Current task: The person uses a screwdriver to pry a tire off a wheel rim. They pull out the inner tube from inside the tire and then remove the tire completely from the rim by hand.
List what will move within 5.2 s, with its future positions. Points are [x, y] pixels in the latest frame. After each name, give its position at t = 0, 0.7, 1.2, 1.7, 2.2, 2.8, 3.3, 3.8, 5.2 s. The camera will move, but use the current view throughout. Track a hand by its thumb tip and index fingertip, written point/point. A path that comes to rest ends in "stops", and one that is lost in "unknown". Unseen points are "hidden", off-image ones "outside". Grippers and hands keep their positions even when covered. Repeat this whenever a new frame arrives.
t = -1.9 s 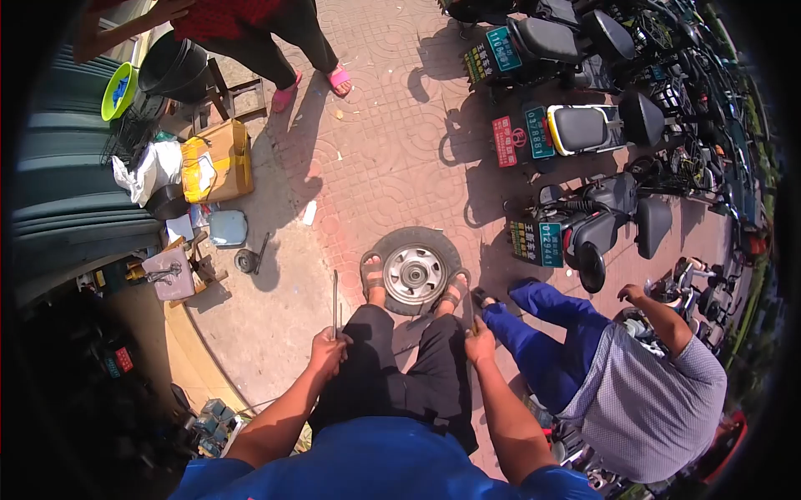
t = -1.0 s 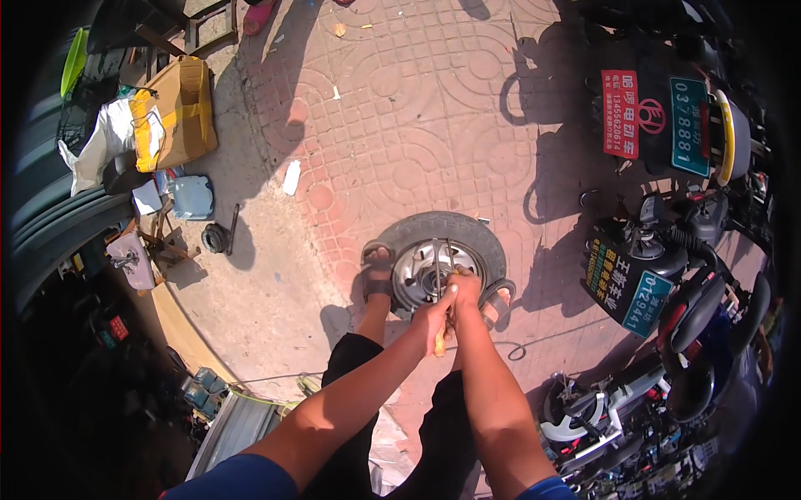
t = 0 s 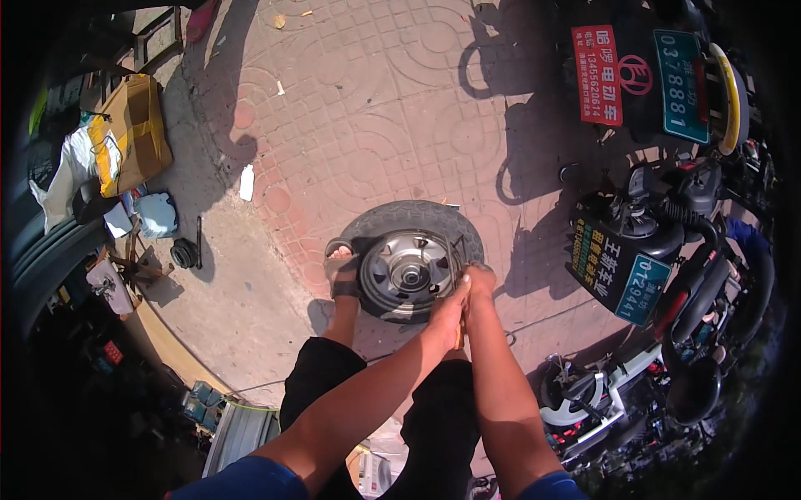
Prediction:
yellow-handled screwdriver: [466, 255] [466, 268] [428, 270] [424, 244] [390, 248] [394, 244] [410, 234] hidden [388, 252]
screwdriver with orange-brown wooden handle: [456, 281] [459, 300] [426, 330] [394, 336] [366, 327] [368, 326] [385, 333] [378, 328] [355, 296]
left hand: [465, 276]/[476, 290] [461, 292]/[470, 308] [438, 324]/[449, 335] [408, 337]/[417, 347] [383, 330]/[397, 329] [381, 328]/[395, 328] [398, 334]/[411, 338] [389, 331]/[403, 334] [371, 304]/[383, 303]
right hand: [465, 269]/[466, 263] [459, 273]/[462, 266] [432, 277]/[433, 270] [425, 249]/[434, 246] [396, 261]/[404, 263] [399, 249]/[407, 252] [417, 233]/[421, 237] [382, 234]/[387, 232] [391, 273]/[397, 271]

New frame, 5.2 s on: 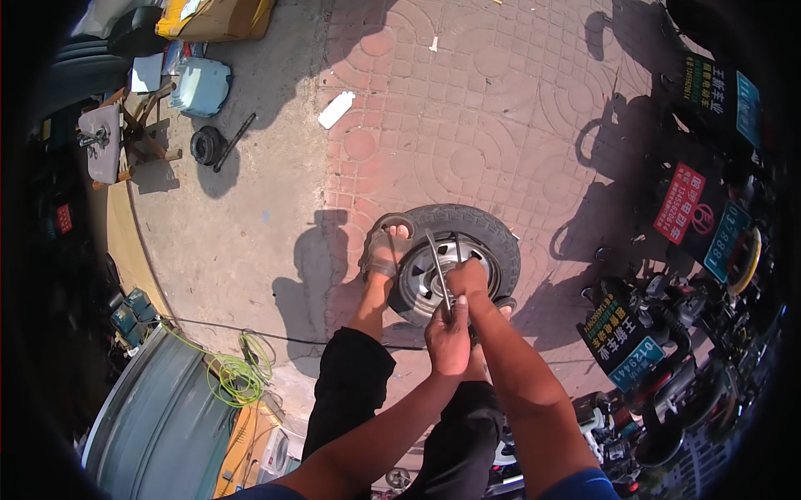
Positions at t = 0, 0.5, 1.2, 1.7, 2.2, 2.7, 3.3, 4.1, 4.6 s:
yellow-handled screwdriver: [458, 252] [462, 256] [446, 268] [453, 277] [444, 273] [437, 266] [432, 266] [441, 270] [434, 273]
screwdriver with orange-brown wooden handle: [443, 285] [453, 283] [444, 309] [464, 297] [465, 306] [525, 277] [521, 249] [520, 248] [485, 282]
left hand: [463, 300]/[467, 303] [469, 305]/[449, 296] [457, 329]/[436, 315] [470, 310]/[442, 291] [453, 301]/[438, 297] [441, 296]/[423, 290] [428, 295]/[418, 285] [434, 295]/[423, 284] [436, 299]/[418, 287]
right hand: [453, 272]/[456, 273] [445, 278]/[452, 276] [436, 295]/[450, 285] [451, 293]/[444, 290] [470, 323]/[454, 323] [534, 298]/[534, 284] [545, 260]/[535, 250] [521, 255]/[527, 259] [496, 319]/[499, 300]

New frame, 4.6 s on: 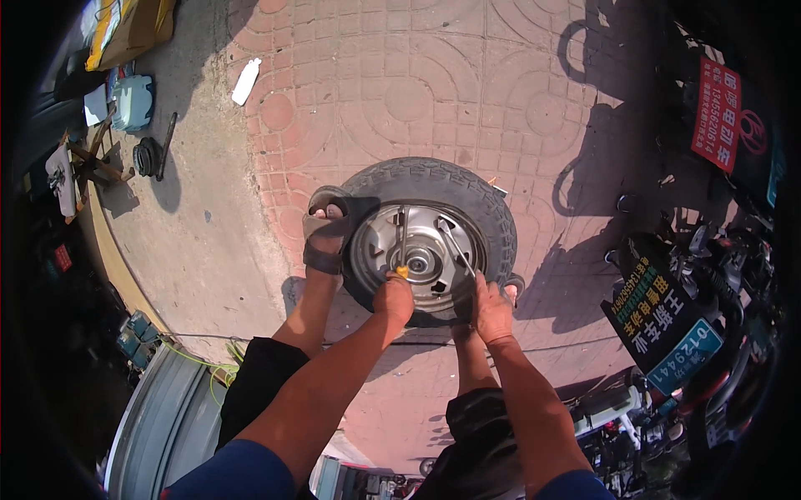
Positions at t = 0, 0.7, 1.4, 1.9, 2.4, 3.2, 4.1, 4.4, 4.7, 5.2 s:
yellow-handled screwdriver: [403, 252] [404, 249] [381, 247] [401, 250] [402, 251] [399, 257] [402, 251] stops
screwdriver with orange-brown wooden handle: [463, 256] [519, 226] [471, 257] [457, 260] [513, 279] [450, 289] [507, 293] [506, 296] [447, 299] [445, 332]
left hand: [409, 284]/[386, 272] [398, 283]/[380, 272] [389, 277]/[369, 270] [401, 285]/[376, 270] [399, 285]/[380, 276] [400, 287]/[379, 278] [395, 281]/[379, 281] [393, 282]/[378, 281] [400, 284]/[386, 282] [401, 275]/[391, 268]
right hand: [485, 303]/[485, 278] [540, 236]/[529, 231] [475, 275]/[476, 269] [444, 301]/[461, 280] [529, 302]/[524, 289] [432, 305]/[449, 295] [516, 315]/[505, 304] [503, 307]/[499, 310] [425, 313]/[446, 305] [461, 363]/[464, 339]

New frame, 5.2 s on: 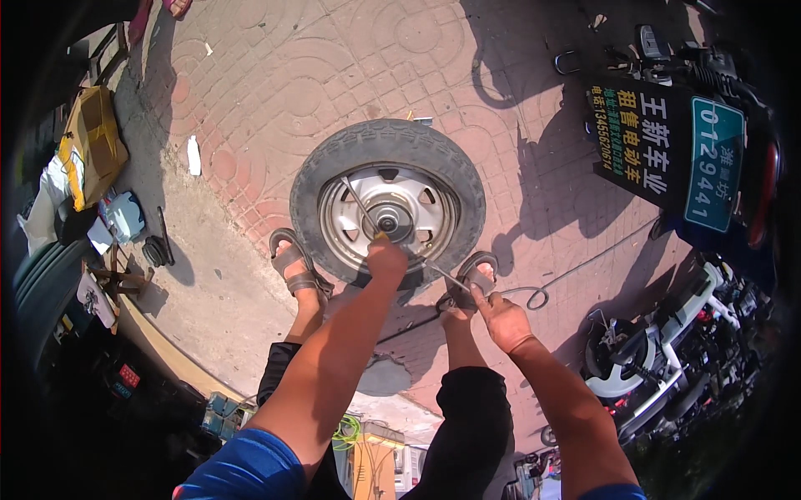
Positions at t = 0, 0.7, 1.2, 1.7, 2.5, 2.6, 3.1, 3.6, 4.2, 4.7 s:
scooter wheel with black tire and metal rim: [388, 206] [388, 206] [388, 206] [388, 206] [388, 206] [388, 206] [388, 206] [388, 206] [388, 206] [382, 180]
yellow-handled screwdriver: [369, 217] [349, 215] [370, 215] [331, 277] [224, 158] stops
screwdriver with orange-brown wooden handle: [453, 280] [473, 261] [440, 262] [451, 287] [495, 229] [448, 243] [395, 415] [441, 365] [446, 380] [542, 451]
left hand: [394, 247]/[384, 245] [390, 248]/[380, 255] [401, 248]/[393, 248] [315, 297]/[315, 289] [306, 217]/[291, 189] [294, 227]/[265, 184] [321, 265]/[294, 218] [338, 245]/[309, 189] [352, 303]/[309, 237] [379, 276]/[336, 195]
right hand: [486, 306]/[475, 279] [471, 279]/[464, 274] [406, 237]/[399, 241] [456, 304]/[458, 299] [493, 219]/[489, 215] [457, 236]/[451, 229] [438, 364]/[432, 323] [441, 314]/[434, 273] [402, 365]/[408, 337] [449, 384]/[457, 340]

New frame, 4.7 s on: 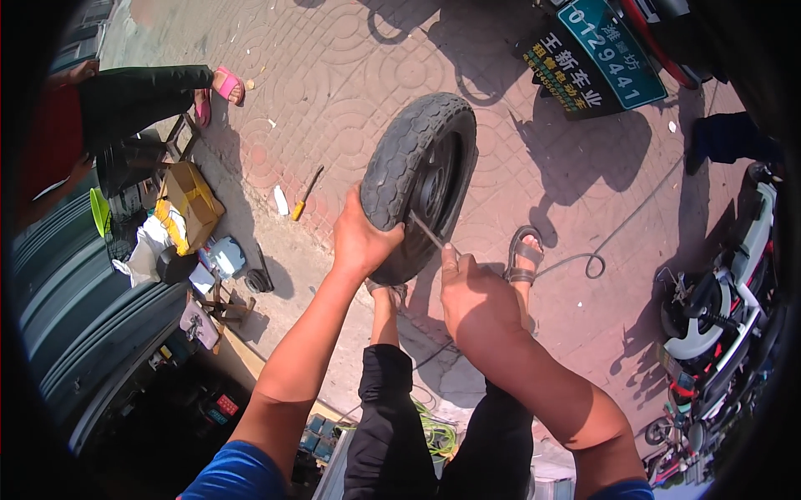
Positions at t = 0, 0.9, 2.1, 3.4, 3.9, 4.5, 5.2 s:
scooter wheel with black tire and metal rim: [419, 185] [403, 176] [392, 222] [431, 264] [453, 271] [428, 210] [407, 225]
screwdriver with orange-brown wooden handle: [433, 237] [464, 247] [430, 219] [509, 147] stops
left hand: [402, 225]/[366, 181] [389, 241]/[350, 213] [383, 272]/[351, 263] [368, 255]/[376, 243] [340, 398]/[334, 362] [345, 219]/[362, 210] [358, 234]/[352, 222]
right hand: [458, 293]/[455, 255] [450, 277]/[452, 269] [437, 204]/[432, 208] [345, 235]/[370, 237] [440, 404]/[475, 408] [374, 213]/[381, 215] [365, 229]/[369, 247]

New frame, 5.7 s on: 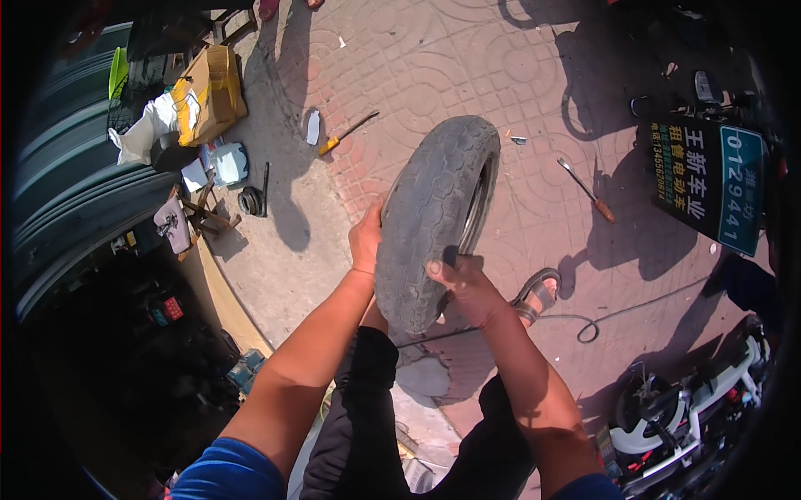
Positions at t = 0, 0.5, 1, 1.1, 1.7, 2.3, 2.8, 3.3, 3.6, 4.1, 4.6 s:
scooter wheel with black tire and metal rim: [437, 221] [424, 187] [412, 183] [412, 180] [414, 180] [445, 196] [479, 213] [449, 212] [449, 211] [447, 200] [455, 185]
left hand: [404, 219]/[391, 195] [386, 162]/[397, 156] [378, 154]/[390, 150] [379, 152]/[391, 148] [390, 160]/[402, 155] [424, 182]/[424, 159] [448, 177]/[438, 189] [398, 196]/[396, 202] [402, 197]/[397, 196] [398, 184]/[408, 180] [415, 154]/[427, 153]
right hand: [430, 267]/[419, 261] [420, 198]/[420, 171] [376, 188]/[374, 159] [375, 180]/[376, 151] [393, 177]/[393, 169] [452, 208]/[444, 197] [500, 226]/[478, 215] [455, 241]/[426, 234] [448, 235]/[419, 238] [471, 208]/[425, 209] [486, 180]/[439, 164]

